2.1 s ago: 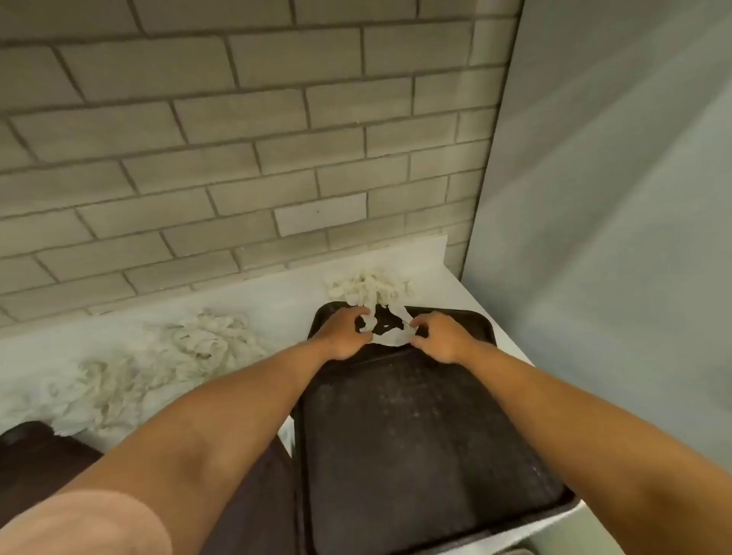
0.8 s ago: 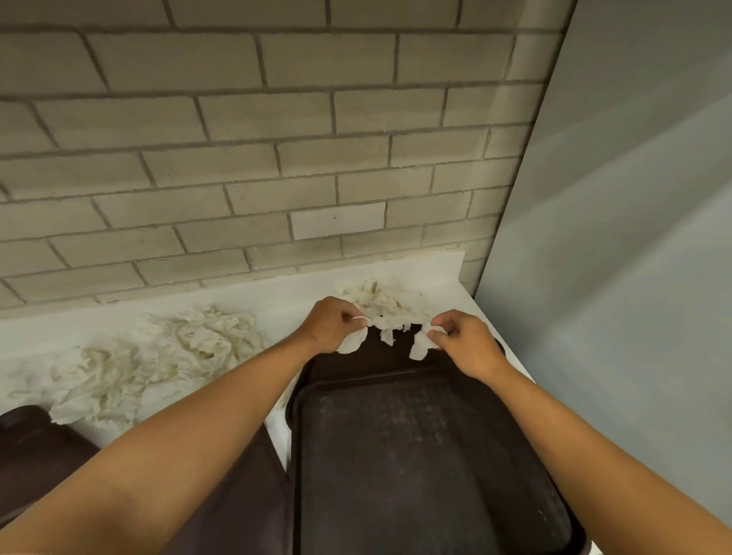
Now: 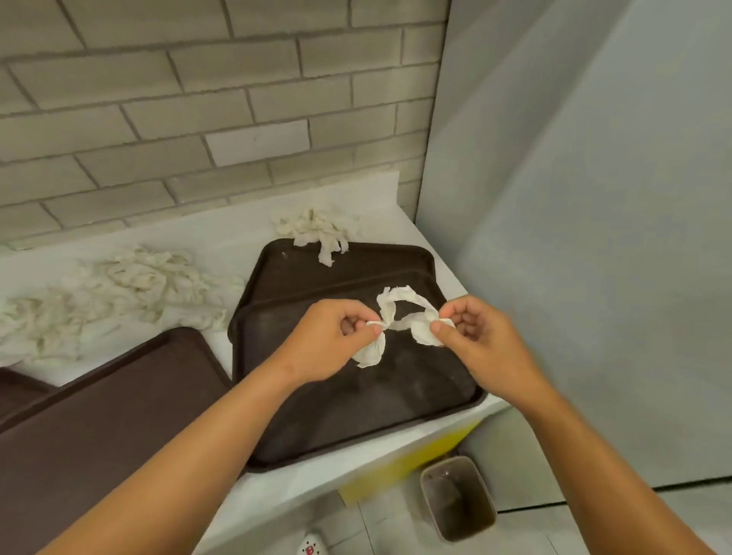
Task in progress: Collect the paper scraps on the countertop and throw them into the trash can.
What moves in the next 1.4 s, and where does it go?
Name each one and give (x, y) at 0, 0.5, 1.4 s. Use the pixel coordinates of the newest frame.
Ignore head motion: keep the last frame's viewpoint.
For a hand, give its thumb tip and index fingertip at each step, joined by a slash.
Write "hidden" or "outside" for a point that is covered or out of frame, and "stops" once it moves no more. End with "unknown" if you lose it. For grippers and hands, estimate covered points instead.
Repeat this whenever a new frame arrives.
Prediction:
long white paper strip: (400, 315) (526, 438) (475, 479)
left hand: (377, 329)/(383, 332) (500, 463)/(507, 466) (466, 493)/(464, 477)
right hand: (433, 327)/(437, 322) (570, 456)/(576, 455) (496, 498)/(497, 495)

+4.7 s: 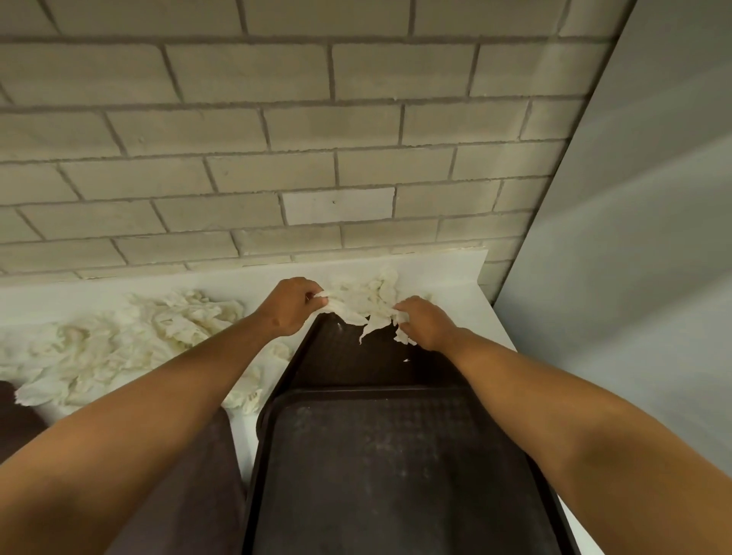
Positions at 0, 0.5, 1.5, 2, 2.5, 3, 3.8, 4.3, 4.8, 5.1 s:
bunch of white paper scraps: (368, 312) (382, 299) (590, 444) outside outside outside outside stops
left hand: (322, 297)/(316, 304) (345, 281)/(337, 289) (504, 404)/(504, 415) outside outside outside outside outside outside (423, 463)/(427, 440)
right hand: (405, 324)/(399, 316) (418, 288)/(418, 284) (628, 437)/(614, 424) outside outside outside outside outside outside (515, 457)/(490, 409)

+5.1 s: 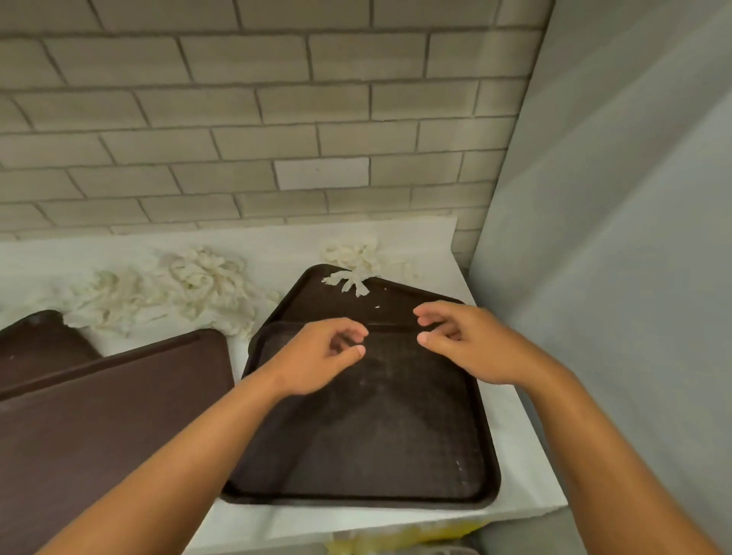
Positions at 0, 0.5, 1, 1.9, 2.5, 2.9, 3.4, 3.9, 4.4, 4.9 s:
twisted white paper scrap: (355, 276) (355, 276) (369, 276) (374, 252) (429, 349) (543, 516) outside outside outside outside
left hand: (361, 350)/(368, 337) (357, 282)/(355, 259) (364, 291)/(363, 283) (347, 241)/(348, 240) (394, 329)/(399, 332) (515, 491)/(520, 496) outside outside outside outside
right hand: (420, 335)/(411, 309) (396, 275)/(394, 268) (391, 287)/(403, 290) (410, 239)/(408, 229) (482, 350)/(476, 344) (601, 540)/(598, 535) outside outside outside outside

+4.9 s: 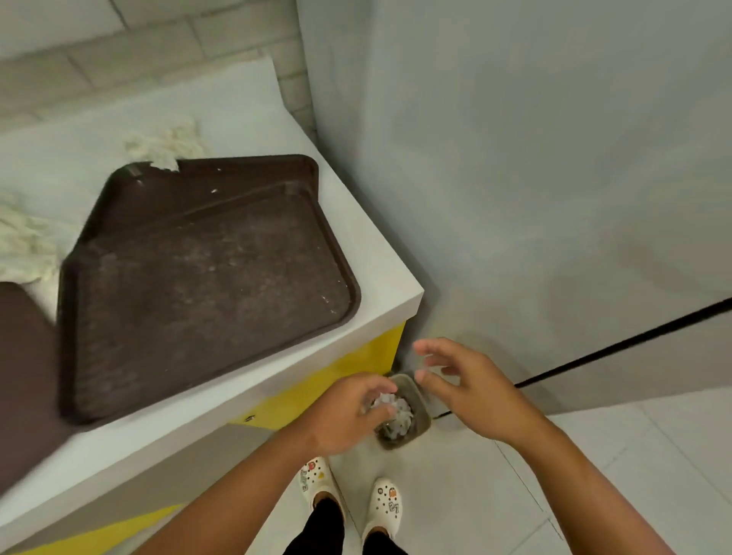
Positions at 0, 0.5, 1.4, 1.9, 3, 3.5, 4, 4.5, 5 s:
small white paper scrap: (162, 155) (162, 155) (162, 155) (162, 155) (117, 139) (116, 173) (103, 168) (109, 173) (117, 166)
narrow white paper scrap: (183, 138) (183, 138) (183, 138) (183, 138) (183, 138) (183, 138) (183, 138) (180, 152) (177, 113)
left hand: (393, 406)/(399, 390) (223, 330)/(229, 307) (137, 159)/(131, 145) (166, 165)/(166, 150) (89, 123)/(103, 129) (106, 157)/(95, 150) (64, 168)/(81, 166) (71, 163)/(89, 160) (84, 157)/(80, 144)
right hand: (419, 374)/(413, 345) (318, 291)/(304, 262) (183, 146)/(188, 136) (173, 162)/(183, 156) (108, 97)/(97, 97) (105, 125)/(97, 125) (156, 128)/(155, 123) (183, 146)/(188, 153) (171, 113)/(172, 109)

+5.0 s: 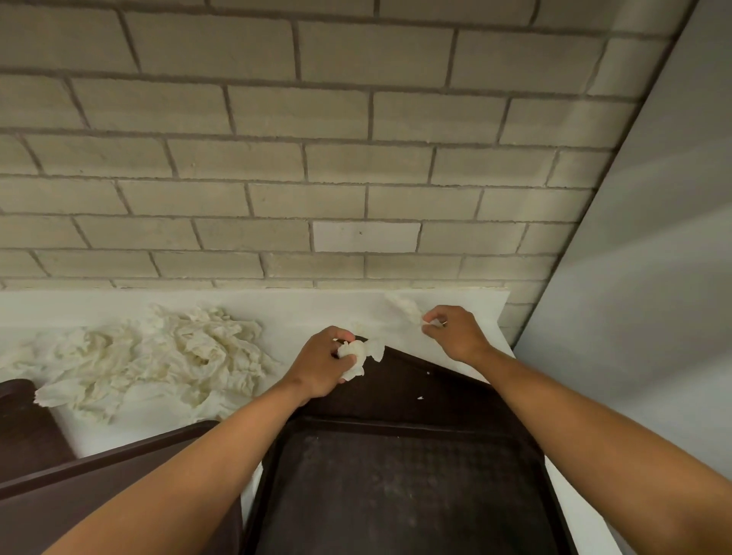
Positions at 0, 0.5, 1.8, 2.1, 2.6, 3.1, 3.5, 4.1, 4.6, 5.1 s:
small white paper scrap: (359, 355) (424, 404) outside outside outside outside outside hidden hidden hidden
narrow white paper scrap: (412, 311) (488, 386) outside outside outside outside outside hidden hidden hidden
left hand: (352, 356)/(353, 341) (427, 411)/(430, 399) outside outside outside outside outside (265, 509)/(278, 479) (251, 403)/(247, 371) (255, 436)/(254, 392)
right hand: (424, 328)/(424, 323) (503, 416)/(508, 410) outside outside outside outside outside (379, 525)/(372, 485) (361, 376)/(361, 359) (323, 348)/(347, 329)

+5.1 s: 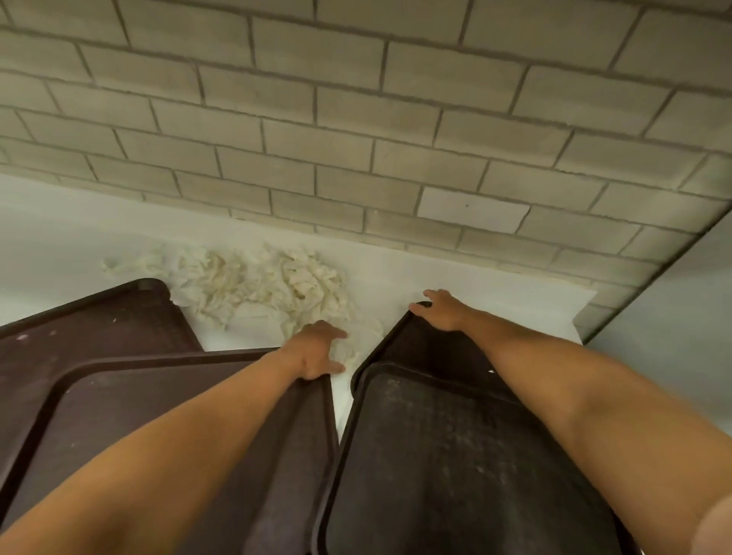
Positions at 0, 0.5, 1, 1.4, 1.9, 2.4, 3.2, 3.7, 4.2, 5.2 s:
crumpled white paper strip: hidden hidden (323, 326) (323, 326) (323, 323) (330, 321) (372, 440) outside outside outside
crumpled white paper wad: (368, 340) (368, 340) (368, 340) (368, 340) (353, 323) (383, 320) outside outside outside hidden
left hand: (345, 367)/(344, 331) (329, 337)/(335, 338) (319, 318)/(323, 308) (317, 338)/(322, 321) (322, 325)/(325, 319) (333, 308)/(335, 300) (386, 412)/(388, 396) outside outside outside
right hand: (408, 305)/(427, 294) (402, 295)/(428, 300) (366, 318)/(382, 286) (343, 344)/(357, 332) (354, 330)/(356, 318) (374, 316)/(377, 302) (424, 458)/(432, 488) outside outside outside

